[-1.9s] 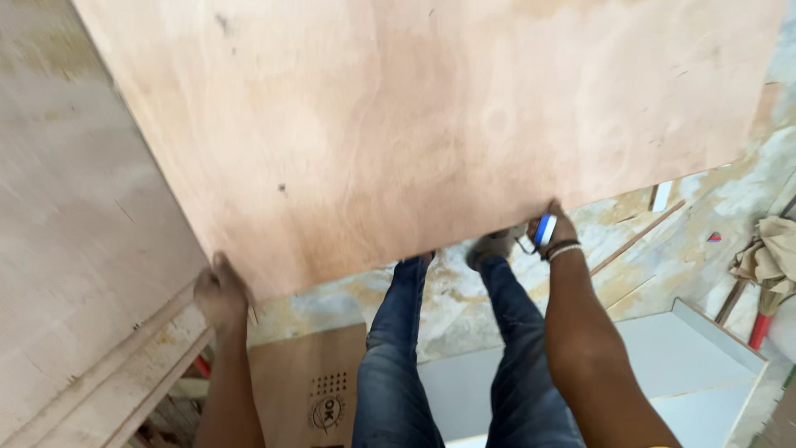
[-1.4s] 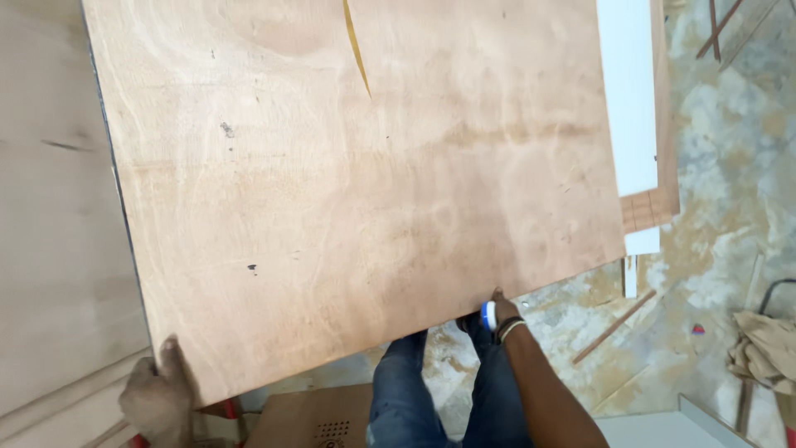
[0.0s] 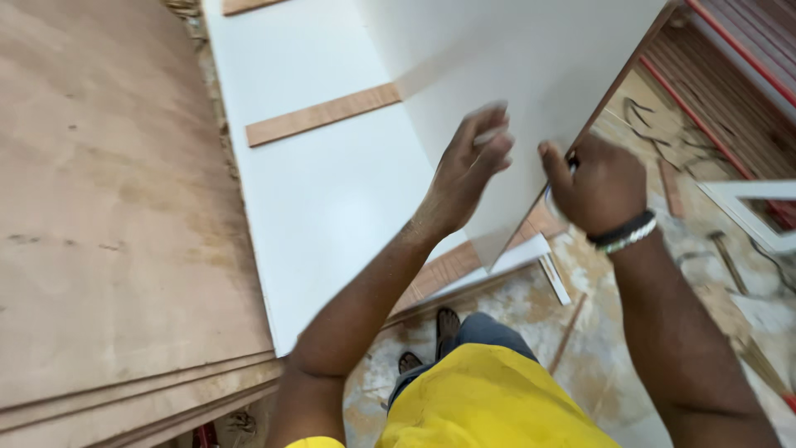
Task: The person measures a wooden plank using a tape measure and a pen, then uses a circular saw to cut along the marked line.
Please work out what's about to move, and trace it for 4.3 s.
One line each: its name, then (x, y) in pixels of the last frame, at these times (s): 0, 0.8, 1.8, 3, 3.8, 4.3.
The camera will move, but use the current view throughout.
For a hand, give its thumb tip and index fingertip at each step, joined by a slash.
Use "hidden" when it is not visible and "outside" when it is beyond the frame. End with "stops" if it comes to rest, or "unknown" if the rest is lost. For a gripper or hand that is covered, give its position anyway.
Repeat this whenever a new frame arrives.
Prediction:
large plywood sheet with white laminate face: (510, 81) (606, 78) (540, 136) (425, 245) (429, 242) (429, 254)
blue and white tape measure: (562, 184) (771, 158) (737, 169) (534, 276) (516, 290) (482, 271)
narrow plywood strip: (442, 270) (442, 270) (442, 270) (442, 270) (442, 270) (303, 289)
left hand: (501, 152)/(496, 122) (514, 226)/(542, 249) (487, 236)/(495, 252) (414, 288)/(405, 293) (447, 324)/(447, 338) (352, 337)/(362, 346)
right hand: (541, 149)/(567, 156) (771, 116)/(772, 112) (735, 128)/(740, 150) (514, 262)/(519, 274) (497, 282)/(503, 288) (476, 255)/(475, 270)

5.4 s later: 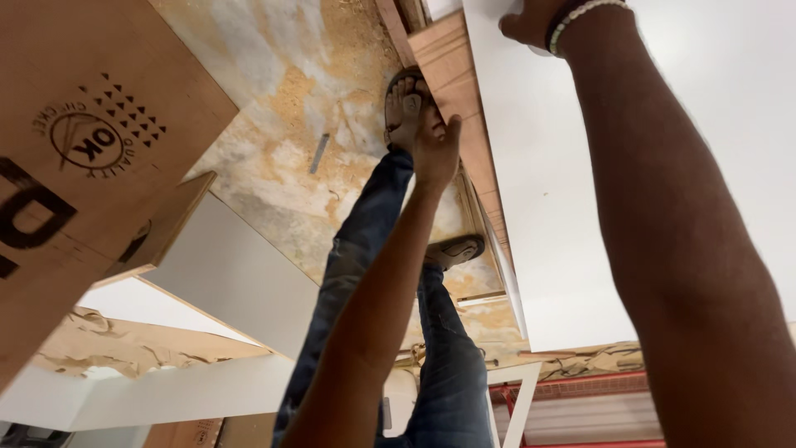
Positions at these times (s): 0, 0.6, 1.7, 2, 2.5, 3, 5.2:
large plywood sheet with white laminate face: (609, 187) (605, 323) stops
blue and white tape measure: (537, 45) hidden (508, 371) (519, 387) (558, 361) (547, 290) hidden
left hand: (457, 117)/(438, 105) (479, 124)/(484, 116) (522, 364)/(507, 353) (527, 374)/(518, 368) (496, 168)/(492, 167) (447, 36)/(443, 50) (536, 345)/(528, 344)
right hand: (510, 24)/(538, 18) (538, 84)/(539, 41) (503, 370)/(529, 332) (518, 390)/(546, 352) (534, 340)/(532, 337) (529, 279)/(526, 280) unknown

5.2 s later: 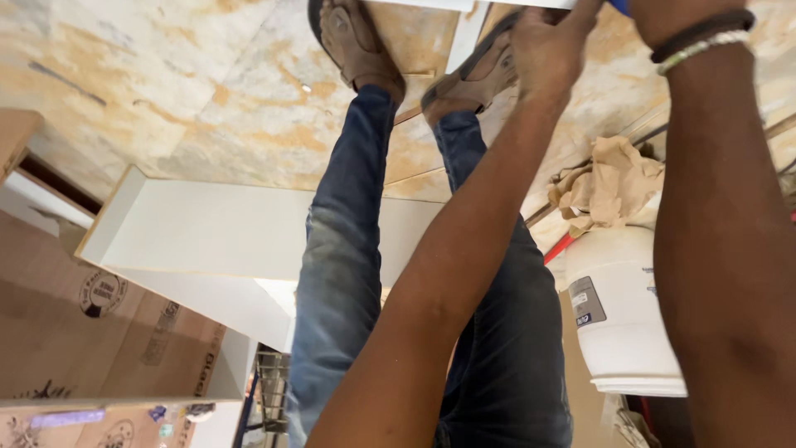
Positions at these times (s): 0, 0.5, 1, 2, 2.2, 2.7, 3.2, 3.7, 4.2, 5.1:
blue and white tape measure: hidden (653, 2) outside outside outside outside outside outside outside outside
black pen with blue cap: hidden hidden (633, 59) (666, 33) (667, 29) (672, 26) (669, 28) (670, 34) stops
left hand: outside/(590, 14) outside/(595, 22) (594, 4)/(584, 23) outside outside outside/(599, 4) outside/(600, 3) outside stops

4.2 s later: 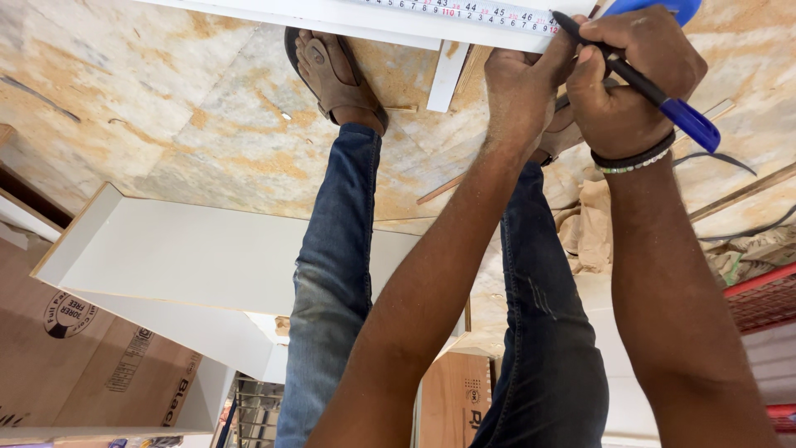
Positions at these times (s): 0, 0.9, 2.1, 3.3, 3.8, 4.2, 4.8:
blue and white tape measure: (659, 9) (658, 5) (707, 216) hidden hidden hidden hidden
left hand: (569, 30)/(574, 34) (568, 29)/(571, 29) (485, 107)/(509, 103) unknown
right hand: (589, 47)/(592, 38) (594, 49)/(589, 39) (757, 261)/outside unknown

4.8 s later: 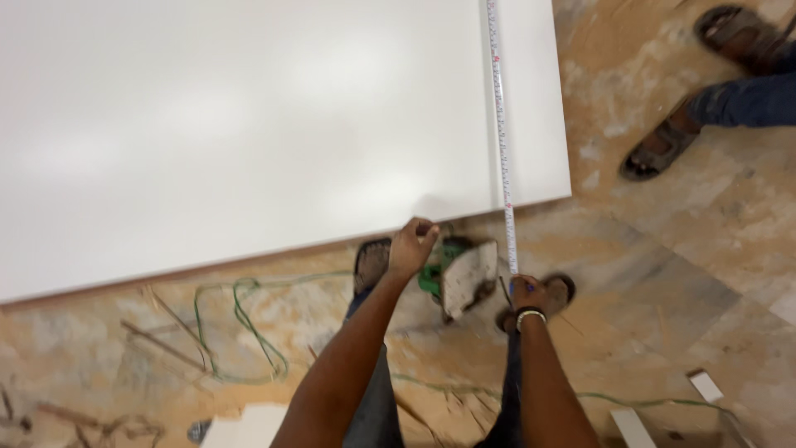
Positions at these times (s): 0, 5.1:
blue and white tape measure: (516, 287) (549, 197)
black pen with blue cap: (505, 291) (564, 210)
right hand: (514, 267)/(514, 267) (552, 195)/(556, 196)

